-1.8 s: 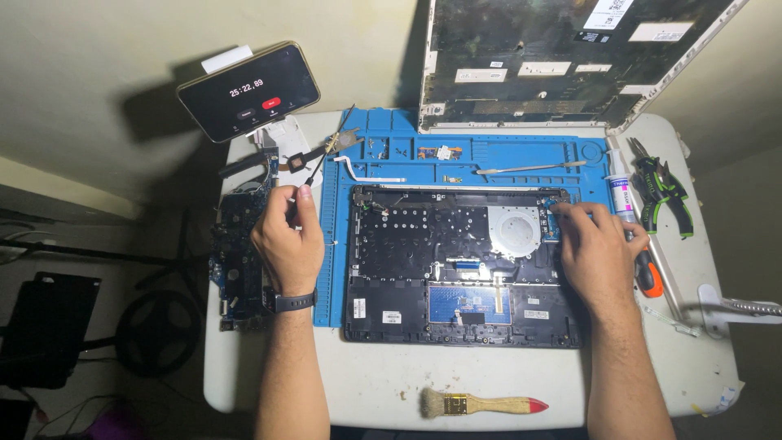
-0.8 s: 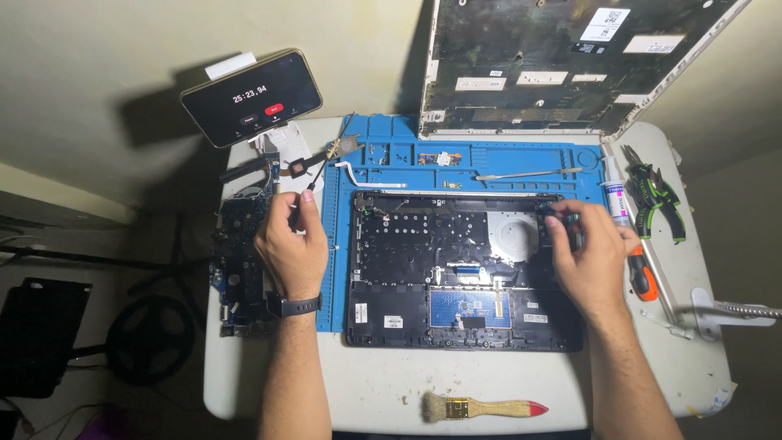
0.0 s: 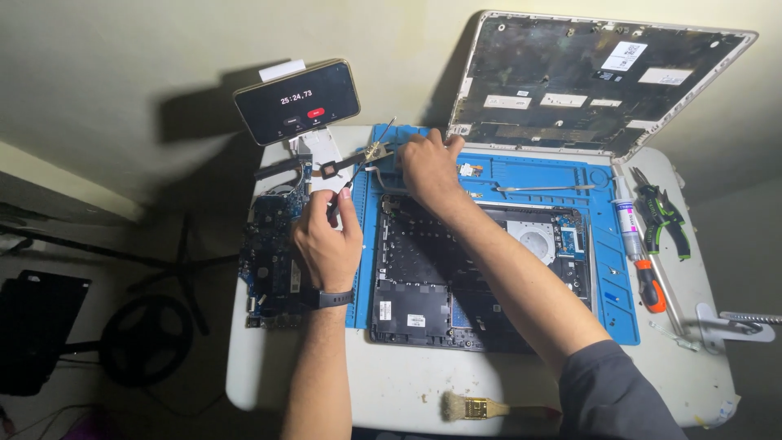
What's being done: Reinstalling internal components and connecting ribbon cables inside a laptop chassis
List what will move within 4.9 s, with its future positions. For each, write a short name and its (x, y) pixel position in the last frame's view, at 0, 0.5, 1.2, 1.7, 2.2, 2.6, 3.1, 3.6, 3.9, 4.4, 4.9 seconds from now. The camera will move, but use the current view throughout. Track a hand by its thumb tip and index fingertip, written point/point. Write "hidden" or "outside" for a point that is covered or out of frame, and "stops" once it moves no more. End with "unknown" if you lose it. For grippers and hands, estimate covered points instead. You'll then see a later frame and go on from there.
precision screwdriver with blue cap: (352, 178) (357, 177) (418, 213) (475, 256) (475, 254) (473, 251) (479, 241) (552, 233) (635, 212) (641, 202) (642, 206)
left hand: (342, 190)/(341, 197) (347, 190)/(343, 198) (402, 218)/(401, 228) (455, 253)/(449, 255) (459, 254)/(452, 254) (461, 252)/(453, 248) (464, 246)/(457, 237) (555, 238)/(557, 227) (642, 202)/(636, 179) (659, 192)/(653, 172) (663, 201)/(657, 182)
right hand: (412, 166)/(408, 169) (414, 165)/(409, 164) (548, 220)/(536, 234) (580, 252)/(569, 251) (568, 251)/(563, 250) (558, 248)/(555, 249) (593, 242)/(596, 229) (603, 237)/(602, 233) (601, 238)/(601, 232) (593, 244)/(591, 238) (588, 244)/(585, 238)

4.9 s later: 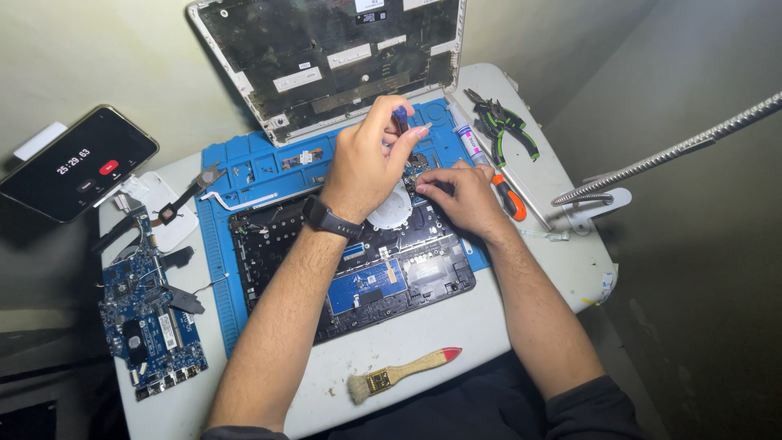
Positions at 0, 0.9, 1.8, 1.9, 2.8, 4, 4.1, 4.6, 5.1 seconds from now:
precision screwdriver with blue cap: (406, 141) hidden hidden hidden hidden hidden hidden hidden (434, 158)
left hand: (420, 129)/(407, 113) (425, 133)/(428, 129) (422, 134)/(427, 143) (433, 127)/(433, 131) (434, 171)/(428, 145) (428, 121)/(429, 141) (431, 124)/(431, 140) (424, 139)/(429, 136) (418, 132)/(416, 130)
right hand: (418, 187)/(416, 182) (422, 196)/(428, 191) (425, 195)/(423, 196) (427, 197)/(424, 194) (426, 198)/(427, 190) (426, 198)/(429, 196) stops

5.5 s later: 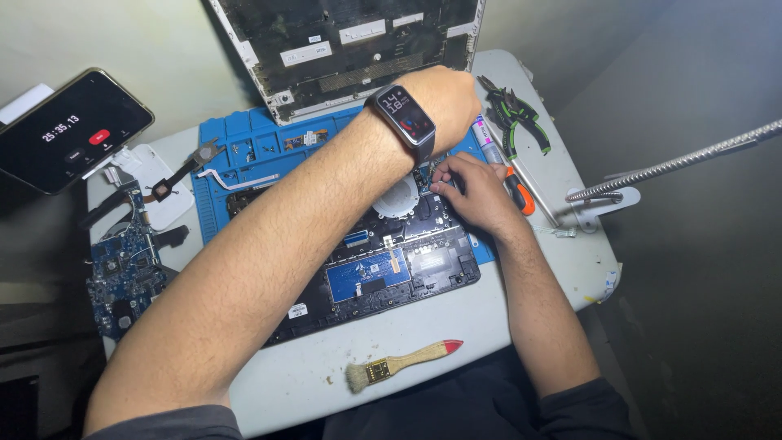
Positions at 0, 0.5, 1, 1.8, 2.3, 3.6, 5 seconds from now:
left hand: (448, 121)/(436, 135) (427, 104)/(410, 104) (424, 99)/(419, 99) (420, 91)/(427, 99) (420, 93)/(425, 102) (422, 97)/(431, 94) (420, 88)/(436, 88)
right hand: (433, 185)/(436, 186) (449, 168)/(422, 150) (439, 169)/(422, 154) (440, 167)/(422, 151) (441, 167)/(424, 150) (428, 180)/(429, 161) (428, 180)/(429, 162)

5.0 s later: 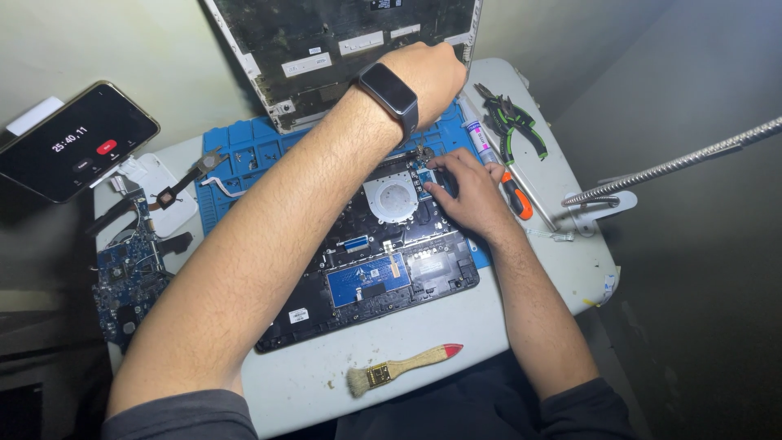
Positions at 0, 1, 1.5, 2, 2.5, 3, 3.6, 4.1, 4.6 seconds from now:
left hand: (417, 97)/(432, 96) (319, 216)/(319, 252) (315, 217)/(316, 253) (325, 224)/(323, 255) (325, 224)/(325, 263) (325, 223)/(324, 266) (332, 232)/(323, 259) (330, 233)/(324, 255) (338, 234)/(330, 252)
right hand: (425, 186)/(427, 168) (412, 197)/(416, 182) (421, 191)/(425, 190) (385, 214)/(387, 211) (390, 215)/(394, 199) (387, 215)/(388, 210) (389, 213)/(382, 209) (390, 210)/(383, 206) (386, 206)/(385, 206)

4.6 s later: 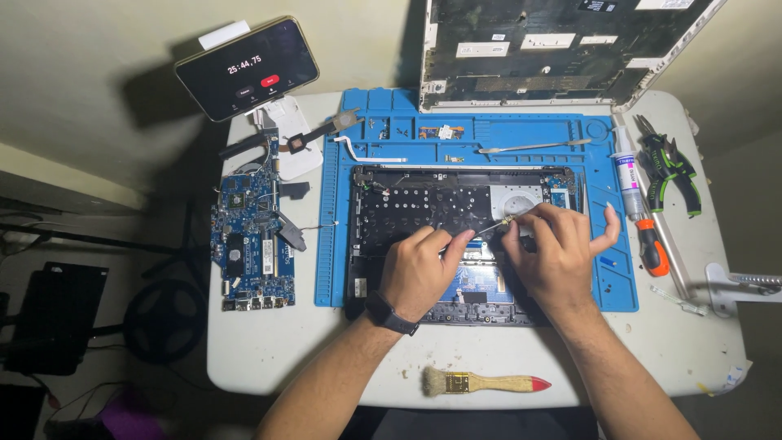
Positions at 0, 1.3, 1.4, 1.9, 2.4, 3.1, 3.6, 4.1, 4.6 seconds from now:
precision screwdriver with blue cap: (481, 232) (464, 224) (465, 227) (466, 233) (470, 230) (472, 233) (470, 230) (466, 221) (499, 183)
left hand: (468, 235)/(449, 249) (448, 222)/(417, 254) (448, 223)/(415, 255) (447, 219)/(427, 259) (446, 221)/(425, 257) (451, 221)/(432, 259) (452, 223)/(436, 244) (445, 224)/(429, 210) (486, 175)/(462, 167)
right hand: (518, 220)/(520, 220) (565, 208)/(592, 207) (560, 210)/(592, 208) (552, 215)/(562, 219) (565, 211)/(578, 201) (557, 215)/(582, 204) (553, 217)/(583, 206) (559, 220)/(589, 201) (658, 187)/(651, 176)

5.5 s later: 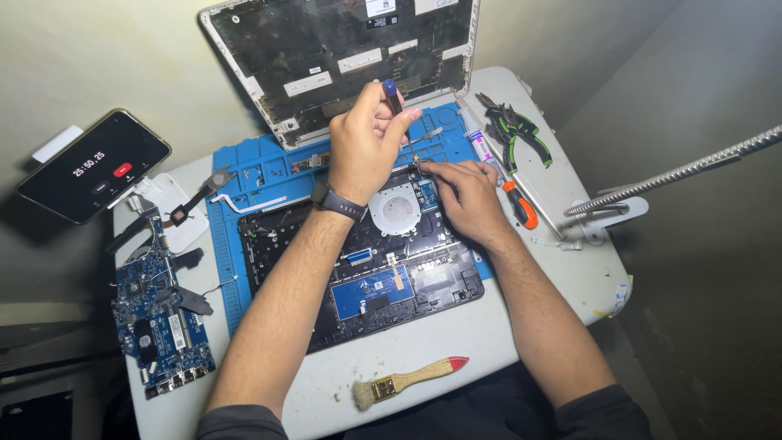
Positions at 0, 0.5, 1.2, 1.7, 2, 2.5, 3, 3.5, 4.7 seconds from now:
left hand: (416, 110)/(398, 111) (421, 111)/(400, 114) (435, 117)/(435, 107) (412, 119)/(435, 108) (436, 114)/(438, 111) (423, 120)/(437, 112) (423, 125)/(424, 131) (433, 135)/(437, 113) (435, 128)/(428, 112)
right hand: (441, 183)/(422, 166) (442, 181)/(423, 167) (452, 179)/(438, 173) (439, 193)/(427, 176) (438, 193)/(428, 178) (437, 191)/(428, 178) (436, 192)/(436, 174) stops

